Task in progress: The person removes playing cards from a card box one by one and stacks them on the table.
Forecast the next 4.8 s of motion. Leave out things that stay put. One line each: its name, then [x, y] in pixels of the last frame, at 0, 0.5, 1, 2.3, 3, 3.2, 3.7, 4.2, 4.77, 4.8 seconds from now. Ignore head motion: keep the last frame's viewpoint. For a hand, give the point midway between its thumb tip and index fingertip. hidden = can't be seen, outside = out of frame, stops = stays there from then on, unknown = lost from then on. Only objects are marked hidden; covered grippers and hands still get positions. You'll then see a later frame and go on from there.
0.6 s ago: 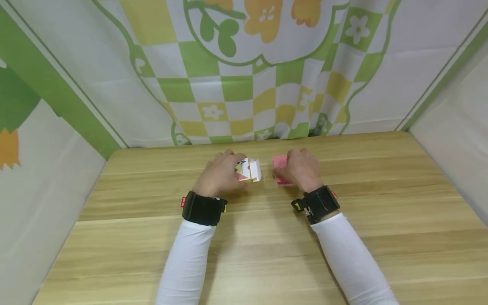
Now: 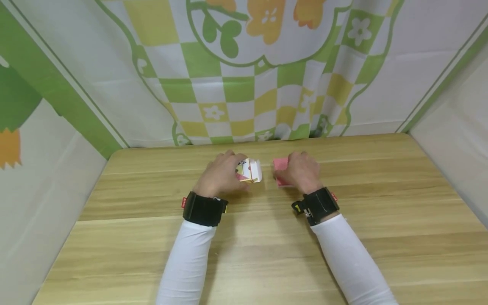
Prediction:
right hand: [275, 171] [275, 172] [275, 173] [254, 164] [251, 174] [251, 175] [260, 171] [257, 170] [255, 178] [255, 178]

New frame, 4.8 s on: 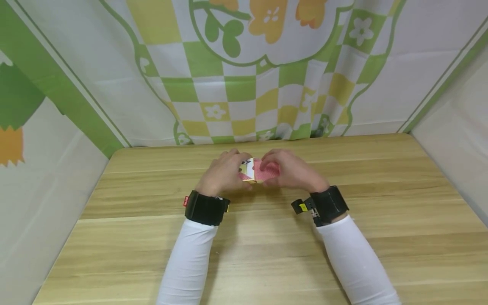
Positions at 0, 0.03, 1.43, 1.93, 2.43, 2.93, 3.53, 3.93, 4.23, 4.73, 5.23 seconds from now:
red-backed playing card: [265, 170] [265, 170] [284, 159] [282, 168] [280, 173] stops
right hand: [256, 177] [257, 177] [277, 164] [277, 168] [276, 169] [276, 170] [276, 170] [276, 170] [275, 171] [272, 166] [252, 168]

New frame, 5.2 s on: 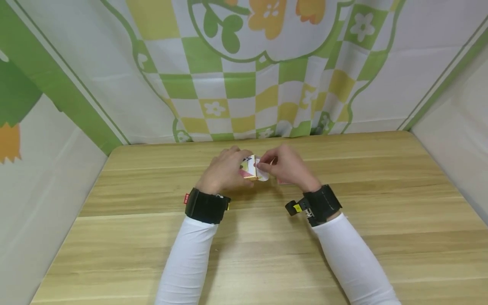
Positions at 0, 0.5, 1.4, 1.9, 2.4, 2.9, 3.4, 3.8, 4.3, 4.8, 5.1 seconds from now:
red-backed playing card: hidden hidden [265, 167] [266, 168] [268, 168] [277, 165] [282, 153] [281, 155] [285, 164] [282, 170] [282, 170]
right hand: [252, 166] [254, 170] [263, 161] [253, 176] [258, 176] [271, 170] [274, 159] [274, 161] [275, 164] [277, 168] [276, 169]

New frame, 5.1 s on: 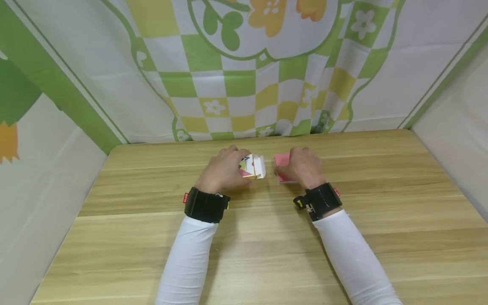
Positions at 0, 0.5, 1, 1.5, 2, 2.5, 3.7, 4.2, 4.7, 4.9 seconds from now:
right hand: [276, 168] [276, 167] [276, 167] [275, 167] [275, 167] [258, 158] [253, 170] [265, 168] [259, 170] [256, 174]

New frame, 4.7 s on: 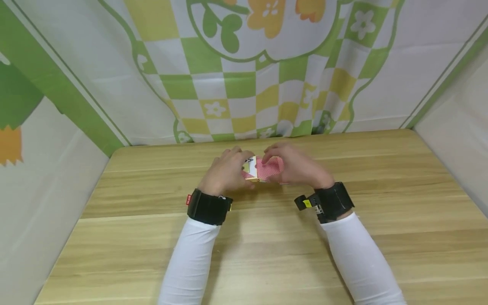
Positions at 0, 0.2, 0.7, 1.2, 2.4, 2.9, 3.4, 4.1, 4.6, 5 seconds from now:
red-backed playing card: [267, 169] [267, 170] [267, 169] [273, 168] [285, 159] [282, 164] [283, 174] stops
right hand: [259, 171] [257, 175] [258, 175] [269, 173] [278, 164] [278, 167] [278, 170] [277, 170] [277, 169] [268, 160]

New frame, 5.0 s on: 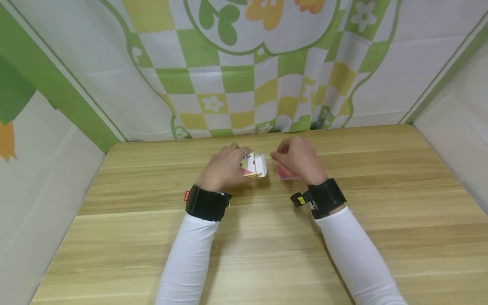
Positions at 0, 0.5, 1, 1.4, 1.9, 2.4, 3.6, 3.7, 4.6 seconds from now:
red-backed playing card: hidden hidden [261, 163] [265, 164] [267, 164] [266, 164] [284, 140] [284, 142] [282, 159]
right hand: [267, 156] [251, 165] [255, 166] [265, 164] [257, 169] [258, 171] [275, 147] [276, 147] [273, 161]

